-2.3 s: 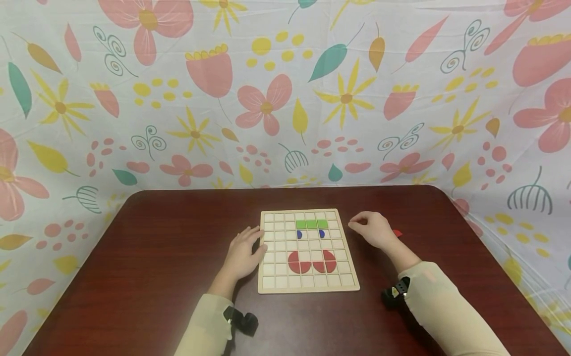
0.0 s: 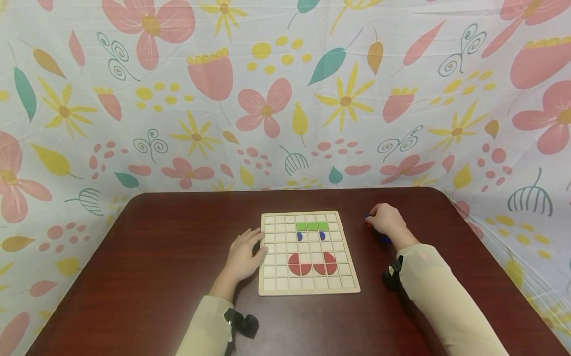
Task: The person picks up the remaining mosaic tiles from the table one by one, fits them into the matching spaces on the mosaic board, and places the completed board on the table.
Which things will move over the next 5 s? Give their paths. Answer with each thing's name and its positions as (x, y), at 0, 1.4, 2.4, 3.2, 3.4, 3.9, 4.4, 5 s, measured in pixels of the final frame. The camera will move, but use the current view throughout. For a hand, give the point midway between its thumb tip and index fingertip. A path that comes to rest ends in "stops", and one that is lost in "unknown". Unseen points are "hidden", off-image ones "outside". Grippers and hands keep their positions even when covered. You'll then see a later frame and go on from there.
blue semicircle tile: (368, 219) (362, 219) (358, 217) (347, 229) (343, 228) (337, 230) (331, 233) (324, 236)
right hand: (377, 217) (373, 219) (366, 216) (355, 226) (353, 228) (345, 230) (340, 233) (330, 233)

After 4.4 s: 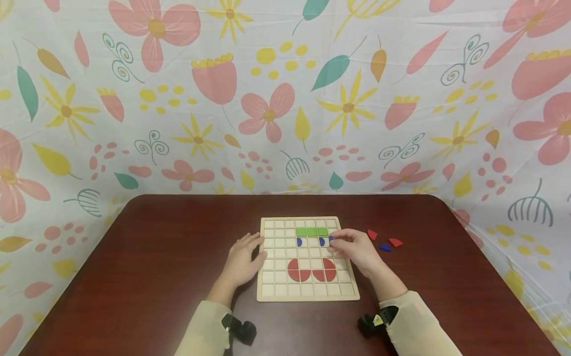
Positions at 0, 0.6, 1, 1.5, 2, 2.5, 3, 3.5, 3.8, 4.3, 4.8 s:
blue semicircle tile: (331, 238) (324, 241) (318, 243) (312, 246) (308, 249) (302, 252) stops
right hand: (340, 238) (330, 238) (326, 240) (320, 242) (316, 245) (312, 248) (310, 250) (309, 251) (309, 249) (311, 244) (323, 242)

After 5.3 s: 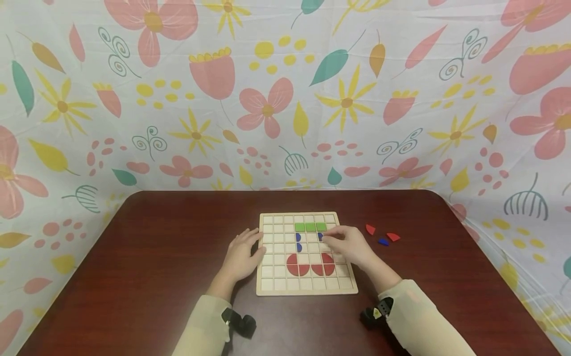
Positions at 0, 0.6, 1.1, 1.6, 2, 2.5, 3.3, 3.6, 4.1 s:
blue semicircle tile: (384, 242) (384, 242) (383, 242) (383, 241) (383, 241) (381, 242) (377, 240) (374, 240) (364, 240)
right hand: (333, 237) (347, 236) (369, 234) (387, 240) (393, 242) (393, 244) (387, 242) (382, 240) (372, 239)

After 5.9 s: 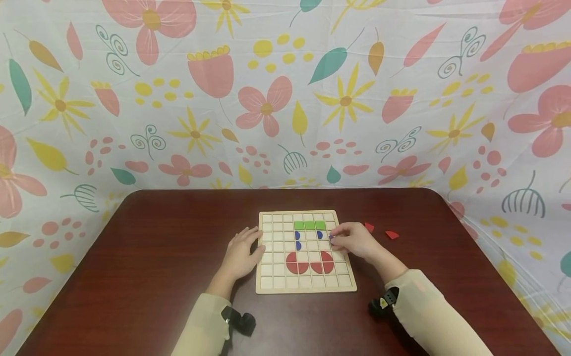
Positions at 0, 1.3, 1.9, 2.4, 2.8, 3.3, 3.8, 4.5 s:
blue semicircle tile: (331, 238) (322, 246) stops
right hand: (340, 238) (330, 242) (333, 239) (350, 235) (363, 231) (375, 228) stops

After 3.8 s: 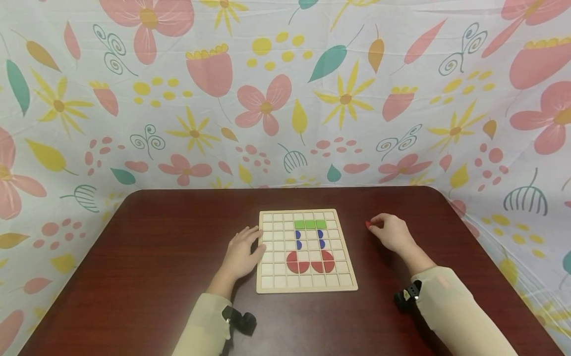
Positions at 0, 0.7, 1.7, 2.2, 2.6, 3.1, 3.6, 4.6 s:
red quarter-circle tile: (369, 225) (369, 225) (368, 223) (362, 229) (357, 231) (355, 230) (353, 231) (340, 238)
right hand: (380, 224) (378, 225) (375, 222) (372, 224) (368, 227) (364, 227) (360, 229) (350, 237)

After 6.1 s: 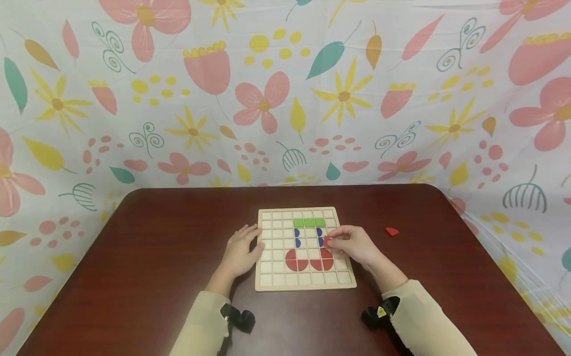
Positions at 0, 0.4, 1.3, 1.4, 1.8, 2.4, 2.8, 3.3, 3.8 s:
red quarter-circle tile: (327, 240) (321, 243) (306, 247) (305, 248) (302, 250) stops
right hand: (336, 240) (330, 241) (315, 247) (314, 247) (310, 249) (309, 252) (310, 250) (319, 245) (332, 240)

